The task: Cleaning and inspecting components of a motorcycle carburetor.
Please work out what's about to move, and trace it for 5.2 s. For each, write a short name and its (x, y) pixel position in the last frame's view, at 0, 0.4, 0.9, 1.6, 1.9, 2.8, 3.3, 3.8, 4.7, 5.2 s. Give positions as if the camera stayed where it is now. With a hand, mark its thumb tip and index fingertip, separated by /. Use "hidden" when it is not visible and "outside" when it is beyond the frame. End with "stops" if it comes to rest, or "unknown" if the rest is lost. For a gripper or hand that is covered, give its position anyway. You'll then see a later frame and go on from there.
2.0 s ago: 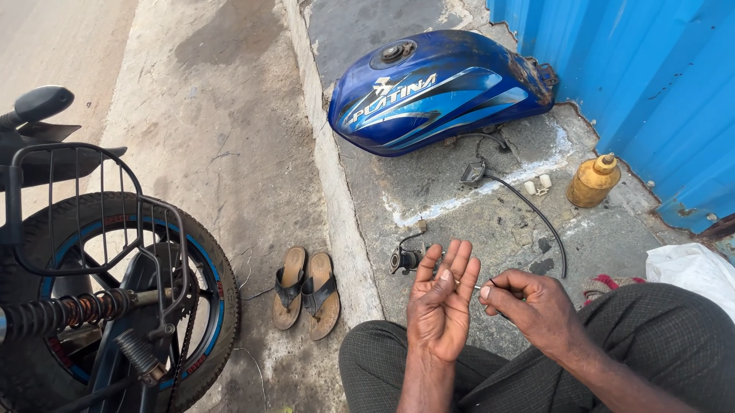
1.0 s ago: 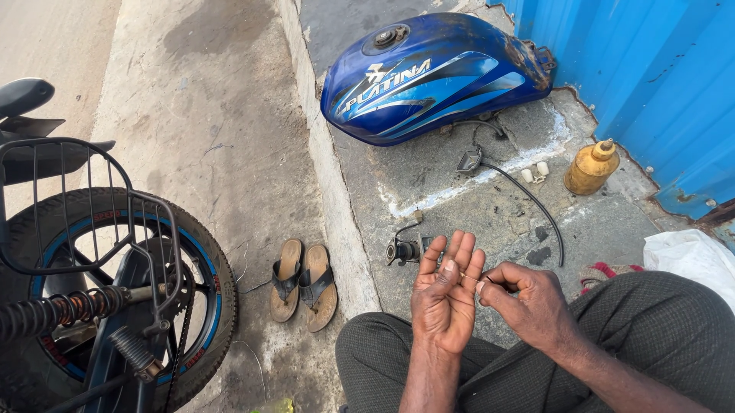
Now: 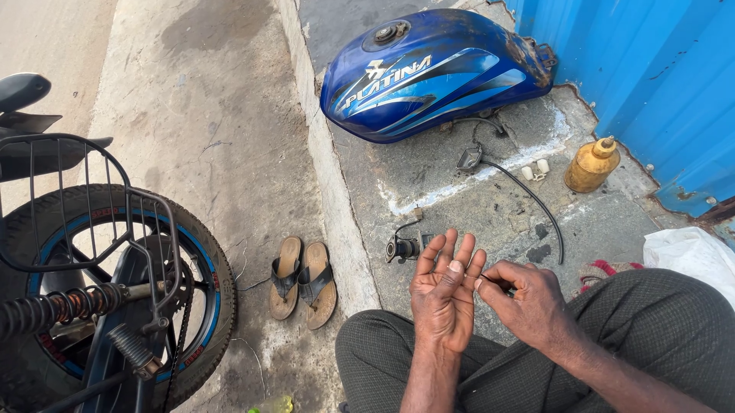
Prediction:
green-handled screwdriver: (494, 282) (498, 283) (498, 285) (496, 284) (495, 284) (507, 280) (503, 283) (503, 286) (502, 283) (509, 282)
left hand: (459, 263)/(445, 239) (460, 263)/(447, 240) (458, 261)/(447, 243) (458, 259)/(448, 243) (458, 259)/(449, 243) (464, 275)/(471, 267) (467, 273)/(472, 279) (462, 272)/(464, 301) (466, 287)/(468, 281) (467, 285)/(472, 280)
right hand: (479, 286)/(485, 288) (479, 285)/(481, 285) (477, 284)/(477, 283) (476, 281)/(474, 277) (476, 280)/(476, 277) (479, 277)/(477, 277) (479, 281)/(478, 278) (476, 288)/(470, 279) (478, 290)/(472, 270) (483, 283)/(483, 282)

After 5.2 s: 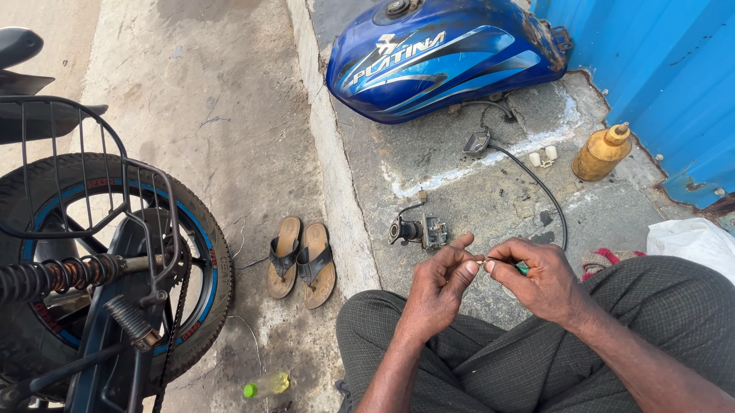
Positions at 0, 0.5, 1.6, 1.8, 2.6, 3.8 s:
small brass carburetor jet: (480, 263) (479, 264) (477, 264) (475, 263) (475, 264) (465, 260)
left hand: (478, 268)/(481, 263) (475, 263)/(480, 271) (469, 259)/(473, 268) (468, 255)/(474, 276) (469, 256)/(476, 273) (457, 254)/(477, 271)

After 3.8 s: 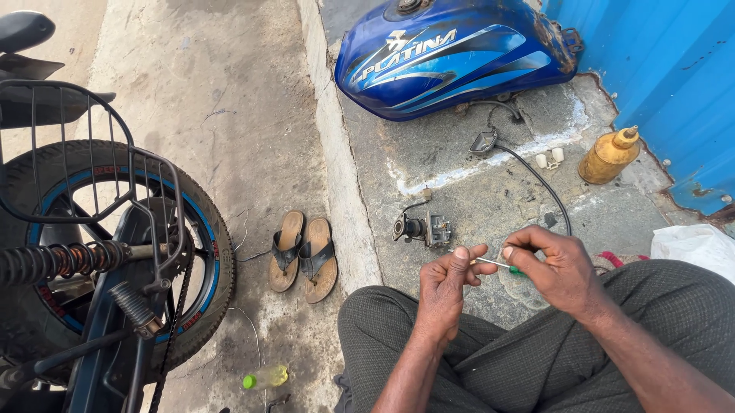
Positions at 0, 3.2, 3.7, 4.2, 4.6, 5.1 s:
small brass carburetor jet: (472, 258) hidden hidden (444, 266) (500, 316) (502, 303)

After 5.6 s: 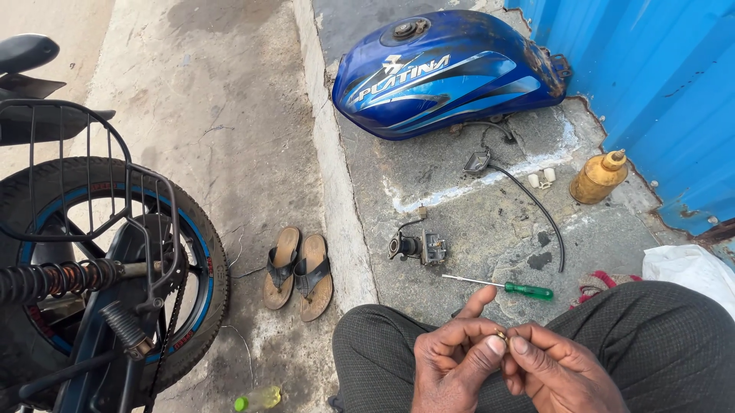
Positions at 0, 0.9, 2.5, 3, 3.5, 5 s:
metal carburetor body: (419, 248) (419, 248) (414, 227) (418, 235) (410, 293) hidden
left hand: (497, 341)/(502, 333) (401, 314)/(401, 303) (420, 234)/(412, 236) (413, 240)/(420, 238) (418, 269)/(434, 261) unknown
right hand: (526, 340)/(499, 346) (656, 364)/(626, 361) unknown

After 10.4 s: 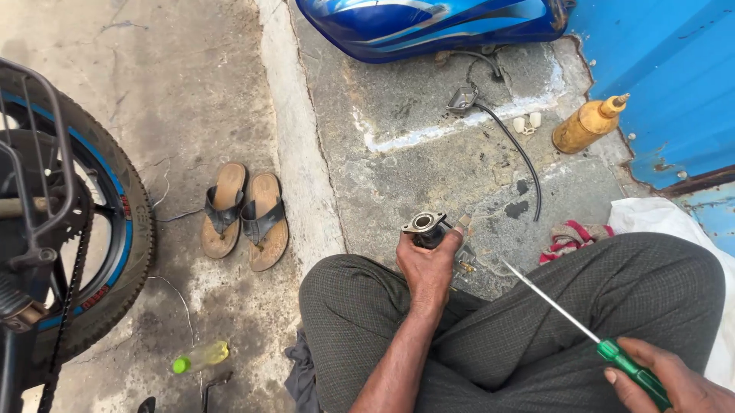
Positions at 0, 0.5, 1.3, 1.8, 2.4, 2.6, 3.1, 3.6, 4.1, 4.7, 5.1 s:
green-handled screwdriver: (601, 343) (628, 391) (624, 384) (624, 382) (626, 358) (626, 359) (635, 360) (640, 363) (629, 359) (635, 366) (625, 367)
metal carburetor body: (436, 235) (483, 272) (483, 273) (484, 273) (480, 272) (481, 271) (483, 271) (483, 272) (479, 272) stops
left hand: (458, 231)/(436, 225) (503, 267)/(477, 259) (505, 265)/(476, 259) (506, 266)/(478, 258) (503, 265)/(475, 260) stops
right hand: (612, 371)/(627, 341) outside/(647, 405) outside/(641, 404) outside/(640, 402) (677, 386)/(711, 366) (687, 378)/(709, 376) (697, 394)/(726, 369) (688, 402)/(718, 395) (680, 397)/(725, 370) (700, 399)/(727, 393) (677, 403)/(719, 379)

